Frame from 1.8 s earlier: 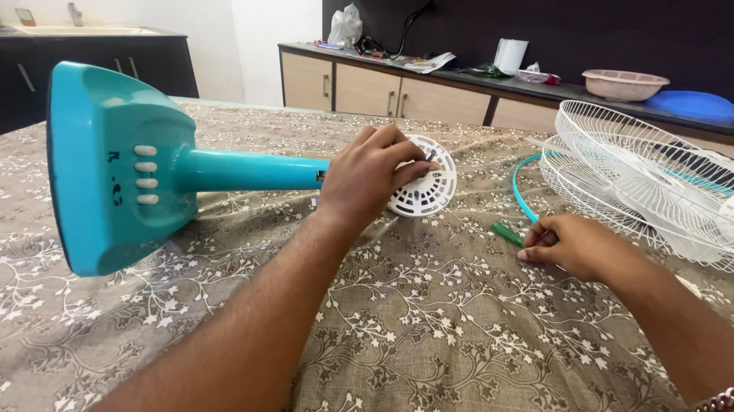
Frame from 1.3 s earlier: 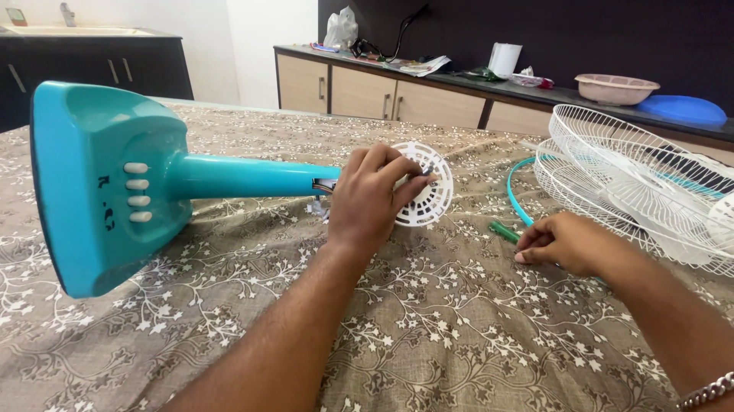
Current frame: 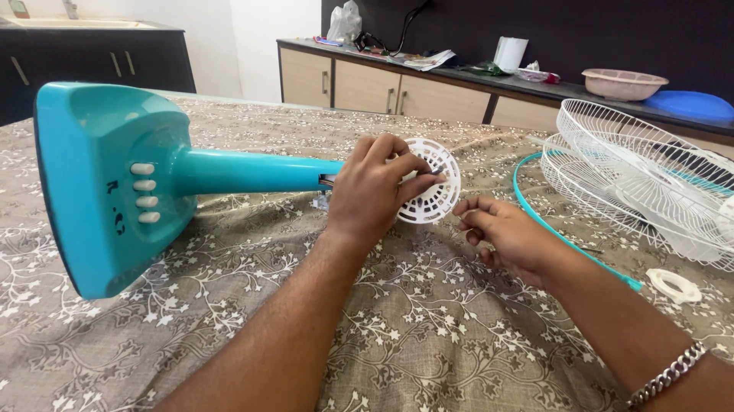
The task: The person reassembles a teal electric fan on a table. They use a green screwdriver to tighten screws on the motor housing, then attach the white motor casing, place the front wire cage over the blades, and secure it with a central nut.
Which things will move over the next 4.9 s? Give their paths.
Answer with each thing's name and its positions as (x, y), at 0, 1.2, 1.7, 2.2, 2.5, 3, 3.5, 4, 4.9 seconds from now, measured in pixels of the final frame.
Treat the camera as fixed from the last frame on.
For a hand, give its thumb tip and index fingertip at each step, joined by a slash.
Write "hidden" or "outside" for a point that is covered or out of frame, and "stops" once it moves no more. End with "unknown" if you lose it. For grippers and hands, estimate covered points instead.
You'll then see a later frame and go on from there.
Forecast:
small metal screw: hidden hidden (446, 185) (425, 205) (421, 207) hidden hidden hidden hidden
left hand: (439, 184)/(419, 171) (413, 237)/(402, 136) (425, 238)/(399, 141) (421, 240)/(399, 141) (420, 240)/(399, 143) stops
right hand: (465, 218)/(457, 220) (463, 220)/(450, 215) (456, 199)/(452, 188) (435, 211)/(433, 200) (429, 216)/(429, 206) (430, 219)/(429, 208) (427, 218)/(430, 210) (428, 223)/(428, 211) (425, 217)/(431, 206)

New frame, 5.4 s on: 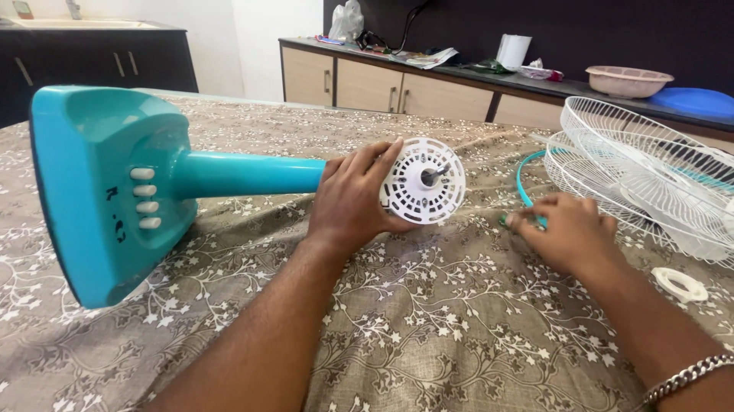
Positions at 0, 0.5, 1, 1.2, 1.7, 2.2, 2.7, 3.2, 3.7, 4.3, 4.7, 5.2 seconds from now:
green screwdriver: (506, 221) (540, 168) (457, 202) (461, 201) (464, 197) (469, 191) (465, 193) (463, 196) (463, 194) (446, 199) (449, 194) (453, 191)
right hand: (507, 223)/(518, 212) (530, 177)/(534, 163) (451, 210)/(459, 194) (454, 208)/(463, 192) (453, 205)/(467, 190) (457, 199)/(473, 175) (454, 198)/(470, 178) (451, 203)/(467, 182) (452, 203)/(470, 175) (438, 213)/(440, 173) (444, 205)/(442, 174) (458, 201)/(456, 167)

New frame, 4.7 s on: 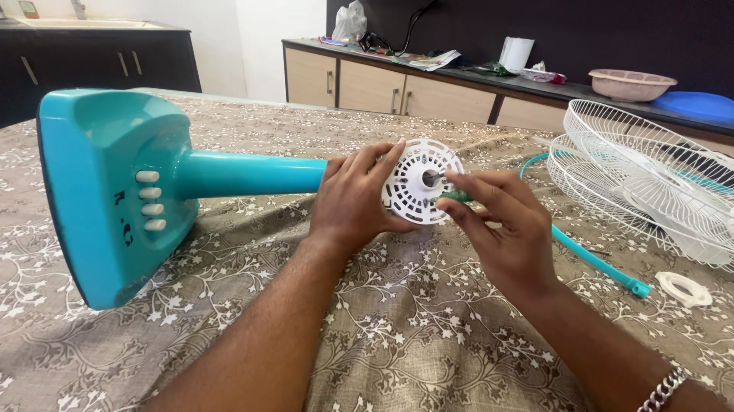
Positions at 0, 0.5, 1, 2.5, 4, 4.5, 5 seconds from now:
right hand: (448, 206)/(447, 176) (462, 203)/(461, 168) (448, 207)/(449, 171) (454, 202)/(456, 162) (451, 208)/(448, 178) (446, 208)/(446, 183) (437, 208)/(438, 188)

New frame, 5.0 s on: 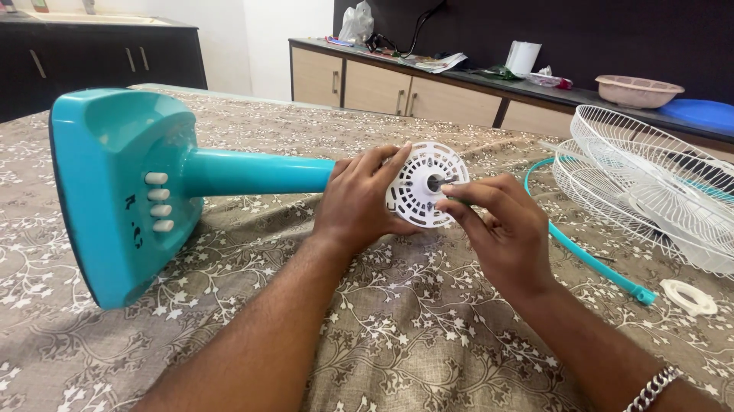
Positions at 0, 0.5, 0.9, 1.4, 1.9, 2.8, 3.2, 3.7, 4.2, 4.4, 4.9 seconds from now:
teal table fan body: (222, 172) (221, 173) (222, 171) (220, 172) (219, 173) (234, 163) (238, 163) (238, 167) (244, 141) (245, 126) (256, 141)
green screwdriver: (454, 199) (456, 203) (457, 206) (459, 204) (460, 206) (529, 192) (527, 230) hidden hidden hidden hidden
left hand: (425, 237)/(405, 143) (423, 240)/(406, 145) (425, 237)/(405, 142) (425, 237)/(405, 143) (424, 240)/(404, 142) (411, 252)/(419, 153) (396, 251)/(417, 163) (298, 178)/(305, 202) (303, 139)/(321, 166) (306, 125)/(308, 142) (317, 140)/(310, 154)
right hand: (445, 209)/(447, 189) (443, 211)/(446, 198) (450, 217)/(445, 184) (453, 215)/(453, 181) (457, 217)/(453, 194) (520, 203)/(523, 179) (520, 240)/(521, 219) (453, 216)/(459, 184) (448, 224)/(459, 195) (443, 234)/(455, 211) (440, 255)/(449, 229)

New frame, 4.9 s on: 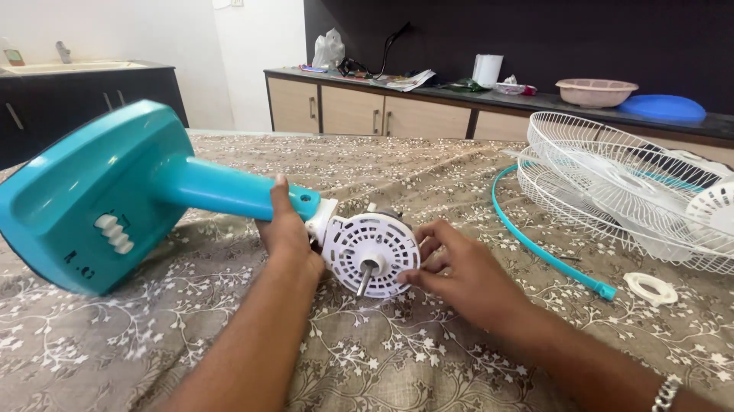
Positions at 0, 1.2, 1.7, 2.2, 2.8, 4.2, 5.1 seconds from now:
teal table fan body: (212, 187) (212, 189) (207, 189) (207, 189) (207, 189) (203, 185) (177, 175)
white plastic motor casing: hidden hidden (555, 84) (414, 160) (436, 130) (471, 188) (406, 200)
left hand: (278, 176)/(276, 187) (295, 190)/(291, 201) (277, 183)/(209, 211) (403, 163)/(338, 110) (346, 101)/(380, 161) (294, 181)/(301, 191) (262, 177)/(285, 176)
right hand: (404, 275)/(412, 249) (638, 107)/(633, 120) (657, 72)/(550, 77) (488, 125)/(417, 149) (465, 149)/(454, 96) (511, 160)/(518, 165) (446, 163)/(422, 175)

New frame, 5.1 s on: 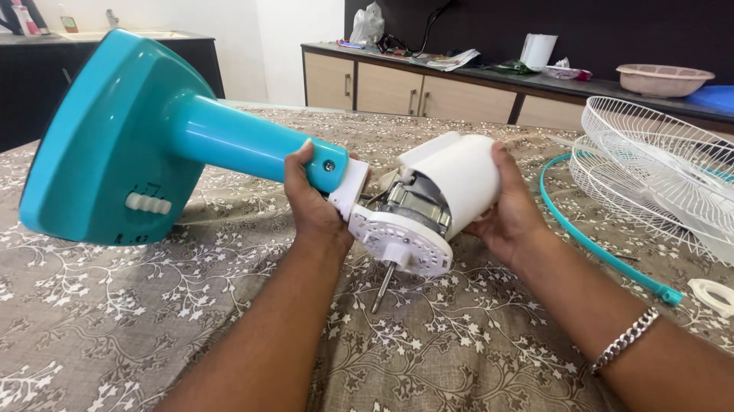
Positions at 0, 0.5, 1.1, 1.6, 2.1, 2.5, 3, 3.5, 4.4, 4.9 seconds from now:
teal table fan body: (225, 137) (227, 137) (227, 123) (229, 137) (226, 176) (240, 179) (226, 198) stops
white plastic motor casing: (450, 180) (435, 186) (431, 195) (431, 189) (439, 230) (447, 216) (441, 209) (445, 210) (446, 225) (443, 218)
left hand: (306, 145)/(328, 146) (310, 147)/(330, 149) (321, 139)/(339, 143) (319, 136)/(331, 146) (310, 140)/(331, 172) (349, 157)/(357, 174) (376, 200)/(343, 228) (417, 200)/(384, 144) (466, 227)/(433, 103) (446, 203)/(428, 110)
right hand: (498, 142)/(467, 155) (469, 145)/(450, 157) (462, 150)/(443, 167) (467, 165)/(453, 160) (438, 243)/(461, 142) (448, 214)/(474, 139) (449, 201)/(459, 138) (455, 211)/(459, 137) (454, 219)/(468, 128) (444, 224)/(464, 133)

